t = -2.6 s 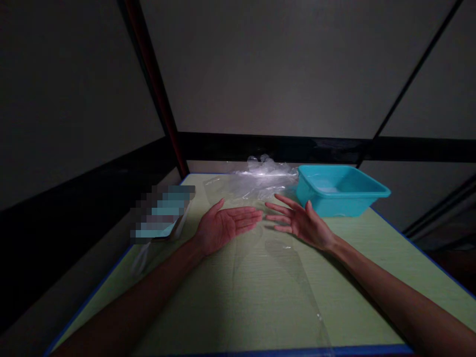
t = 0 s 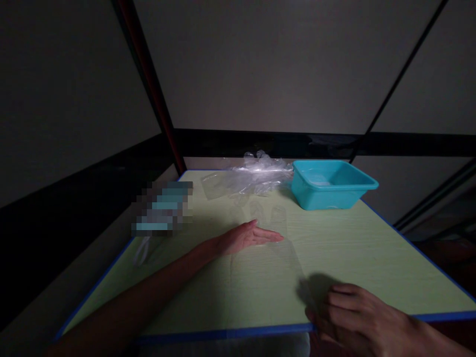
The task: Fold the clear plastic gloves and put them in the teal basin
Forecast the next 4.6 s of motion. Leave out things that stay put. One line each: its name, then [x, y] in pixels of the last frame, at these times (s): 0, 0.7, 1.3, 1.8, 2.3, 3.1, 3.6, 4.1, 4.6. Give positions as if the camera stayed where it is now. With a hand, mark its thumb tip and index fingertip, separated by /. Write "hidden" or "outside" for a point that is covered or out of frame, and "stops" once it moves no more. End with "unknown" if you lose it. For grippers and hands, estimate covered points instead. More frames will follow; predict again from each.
clear plastic glove: [263, 264] [263, 259] [262, 247] [261, 244] [262, 248] [262, 245] [265, 246] [263, 236] [260, 231]
left hand: [259, 220]/[282, 240] [272, 257]/[290, 248] [276, 270]/[296, 257] [274, 264]/[293, 256] [279, 283]/[300, 271] [275, 275]/[296, 261] [262, 241]/[281, 251] [243, 205]/[270, 216] [252, 212]/[260, 211]
right hand: [327, 332]/[318, 334] [328, 315]/[313, 309] [321, 285]/[308, 283] [318, 264]/[310, 269] [329, 294]/[316, 296] [328, 294]/[314, 293] [318, 264]/[312, 271] [295, 215]/[297, 227] [286, 202]/[285, 213]

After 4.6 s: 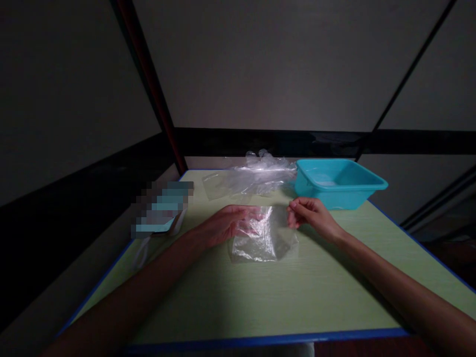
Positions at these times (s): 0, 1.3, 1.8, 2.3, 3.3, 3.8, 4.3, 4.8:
clear plastic glove: [263, 234] [262, 224] [258, 227] stops
left hand: [254, 213]/[262, 212] [253, 201]/[261, 200] [243, 192]/[243, 179] [253, 234]/[266, 222] [249, 229]/[259, 215] [232, 221]/[240, 209] [230, 222]/[234, 207] [231, 222]/[232, 207]
right hand: [290, 203]/[288, 214] [285, 211]/[287, 203] [289, 212]/[292, 205] [298, 213]/[308, 233] [290, 221]/[300, 232] [290, 219]/[285, 218] [242, 297]/[231, 242] [245, 301]/[230, 247]

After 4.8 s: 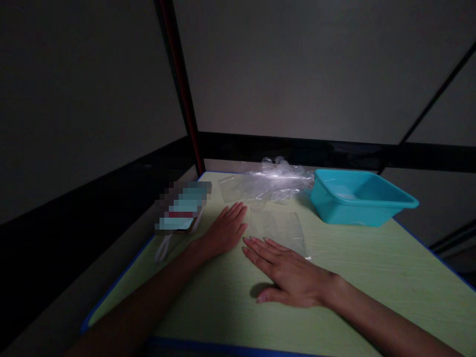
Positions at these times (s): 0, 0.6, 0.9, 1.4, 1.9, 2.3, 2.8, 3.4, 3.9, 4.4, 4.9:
left hand: [245, 226]/[247, 210] [244, 226]/[245, 211] [244, 225]/[246, 210] [243, 220]/[246, 207] [265, 243]/[268, 222] [268, 253]/[269, 224] [268, 269]/[268, 223] [276, 282]/[294, 254] [277, 284]/[297, 263] [276, 282]/[294, 258] [256, 257]/[267, 228]
right hand: [258, 307]/[244, 251] [257, 311]/[242, 254] [257, 312]/[241, 258] [265, 272]/[253, 236] [275, 246]/[272, 223] [280, 255]/[276, 227] [299, 264]/[291, 224] [302, 259]/[284, 235] [301, 255]/[286, 230] [308, 259]/[292, 232] [310, 267]/[310, 270]

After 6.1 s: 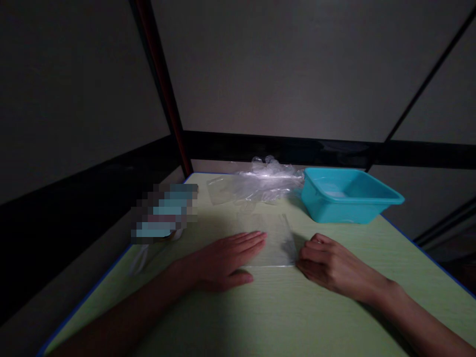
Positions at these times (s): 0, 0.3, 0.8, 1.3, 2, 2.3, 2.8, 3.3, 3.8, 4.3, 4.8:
right hand: [300, 265]/[306, 274] [301, 267]/[295, 266] [289, 251]/[282, 220] [296, 217]/[291, 209] [284, 212]/[286, 206] [283, 216]/[285, 205] [284, 211]/[288, 201] [282, 220]/[289, 201] [281, 212]/[290, 198] [285, 211]/[280, 199] [265, 243]/[266, 217]

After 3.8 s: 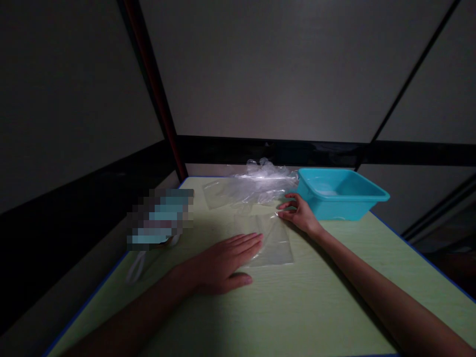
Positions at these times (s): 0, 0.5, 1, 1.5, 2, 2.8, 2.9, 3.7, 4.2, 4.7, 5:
right hand: [277, 213]/[285, 199] [280, 212]/[275, 201] [263, 244]/[263, 218] [267, 238]/[263, 215] [288, 264]/[291, 267] [293, 262]/[301, 269] [293, 263]/[299, 269] [294, 268]/[294, 267] [295, 263]/[294, 269] [297, 260]/[286, 259] [289, 260]/[277, 253]

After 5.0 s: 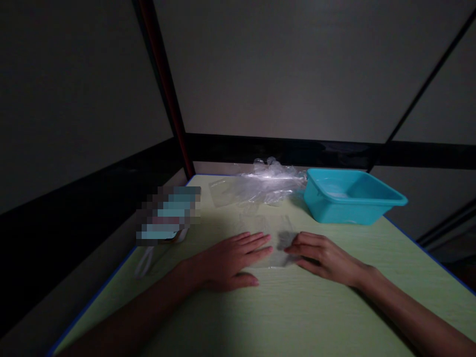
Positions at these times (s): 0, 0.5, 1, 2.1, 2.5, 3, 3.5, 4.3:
clear plastic glove: [270, 240] [270, 240] [271, 240] [273, 240] [272, 240] [275, 240] [283, 246] [312, 283]
right hand: [296, 263]/[284, 254] [294, 262]/[275, 250] [294, 258]/[276, 246] [296, 260]/[277, 245] [298, 256]/[279, 246] [300, 252]/[282, 244] [310, 248]/[289, 241] [332, 244]/[309, 245]

